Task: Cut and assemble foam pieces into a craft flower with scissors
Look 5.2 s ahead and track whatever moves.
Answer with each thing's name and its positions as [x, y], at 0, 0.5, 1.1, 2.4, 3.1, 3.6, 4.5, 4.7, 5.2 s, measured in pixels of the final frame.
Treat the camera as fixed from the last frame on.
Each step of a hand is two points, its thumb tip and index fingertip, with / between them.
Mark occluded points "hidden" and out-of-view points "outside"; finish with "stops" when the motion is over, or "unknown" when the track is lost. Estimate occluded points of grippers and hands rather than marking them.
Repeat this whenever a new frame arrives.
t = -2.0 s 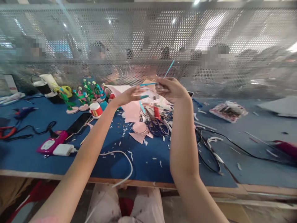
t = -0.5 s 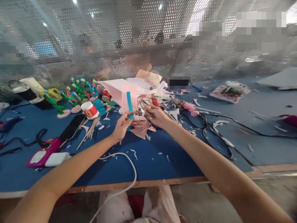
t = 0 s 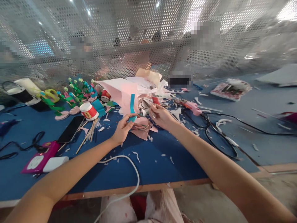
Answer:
teal paper strip: [132, 114] [134, 115] [133, 115] [136, 115] [136, 116] [142, 118] [141, 115] [139, 119] [141, 118]
left hand: [136, 121]/[138, 116] [135, 120]/[138, 116] [136, 121]/[138, 116] [139, 126]/[142, 121] [138, 129]/[143, 122] [140, 132]/[146, 121] [130, 116]/[134, 121] [131, 117]/[134, 122] [133, 119]/[135, 127]
right hand: [148, 105]/[155, 110] [153, 105]/[154, 108] [153, 111]/[155, 113] [148, 106]/[153, 110] [141, 108]/[141, 118] [143, 108]/[140, 112] [144, 108]/[143, 107] [143, 108]/[141, 109] [144, 109]/[143, 110]

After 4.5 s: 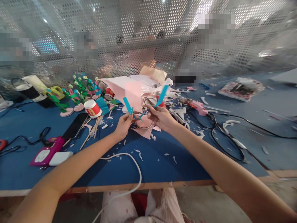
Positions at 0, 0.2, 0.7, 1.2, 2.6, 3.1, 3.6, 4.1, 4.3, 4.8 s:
teal paper strip: [145, 114] [143, 117] [145, 117] [143, 117] [143, 122] [142, 123] [140, 121] [141, 118] [140, 117] [138, 114]
left hand: [134, 114]/[138, 119] [134, 115]/[138, 120] [137, 117]/[139, 125] [141, 119]/[138, 128] [134, 113]/[132, 113] [133, 112]/[137, 112] [134, 113]/[133, 116] [139, 118]/[138, 114] [144, 124]/[140, 112] [139, 118]/[139, 113]
right hand: [148, 106]/[147, 106] [147, 106]/[145, 107] [148, 107]/[147, 108] [142, 122]/[142, 125] [140, 114]/[140, 125] [139, 116]/[140, 121] [139, 115]/[141, 122] [142, 112]/[143, 112] [141, 113]/[144, 114] [141, 112]/[142, 118]

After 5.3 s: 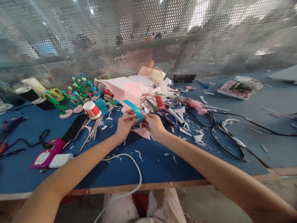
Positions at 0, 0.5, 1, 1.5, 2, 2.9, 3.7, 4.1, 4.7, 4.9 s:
teal paper strip: [139, 115] [138, 116] [132, 114] [132, 116] [135, 116] [136, 115] [144, 116] stops
left hand: [139, 120]/[138, 116] [139, 119]/[138, 118] [133, 114]/[131, 113] [134, 115]/[132, 115] [135, 115]/[133, 118] [134, 115]/[132, 121] [138, 117]/[134, 115] [140, 121]/[137, 112] [132, 113]/[130, 115] [130, 112]/[128, 113]
right hand: [138, 112]/[141, 117] [140, 119]/[144, 115] [137, 120]/[136, 116] [137, 120]/[136, 118] [135, 123]/[137, 120] [143, 111]/[142, 116] [141, 114]/[144, 117] [142, 114]/[146, 117] [141, 114]/[144, 113] [139, 116]/[143, 114]

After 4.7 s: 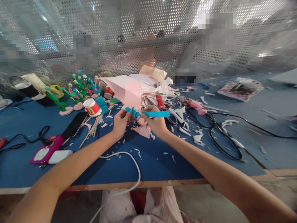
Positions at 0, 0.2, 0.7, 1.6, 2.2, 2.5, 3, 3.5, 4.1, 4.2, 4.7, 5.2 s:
teal paper strip: [145, 115] [144, 116] [142, 127] [141, 129] [141, 130] [142, 131] [143, 130] [138, 120] [140, 119] [140, 119] [139, 119] [139, 122]
left hand: [132, 112]/[131, 113] [130, 110]/[128, 111] [139, 118]/[137, 112] [141, 120]/[138, 115] [142, 121]/[138, 116] [143, 124]/[138, 116] [142, 125]/[142, 119] [141, 124]/[138, 116] [140, 123]/[139, 114] [140, 123]/[138, 114] [139, 122]/[136, 111] [143, 121]/[140, 121]
right hand: [141, 113]/[145, 112] [139, 115]/[144, 113] [160, 96]/[151, 108] [140, 115]/[145, 120] [139, 117]/[144, 121] [139, 118]/[145, 121] [138, 119]/[143, 123] [141, 116]/[145, 120] [142, 113]/[146, 118] [142, 114]/[146, 118] stops

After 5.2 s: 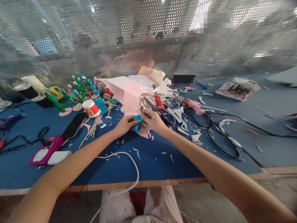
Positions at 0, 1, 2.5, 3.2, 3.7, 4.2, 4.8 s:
teal paper strip: [137, 122] [135, 123] [134, 123] [133, 123] [142, 115] stops
left hand: [141, 121]/[139, 122] [140, 117]/[139, 118] [137, 113]/[140, 118] [135, 110]/[135, 118] [148, 104]/[144, 113] [148, 107]/[146, 109] [146, 105]/[146, 112]
right hand: [138, 114]/[145, 119] [139, 111]/[144, 118] [138, 115]/[142, 121] [138, 111]/[141, 121] [147, 104]/[149, 112] [147, 105]/[149, 112] [147, 107]/[149, 114]

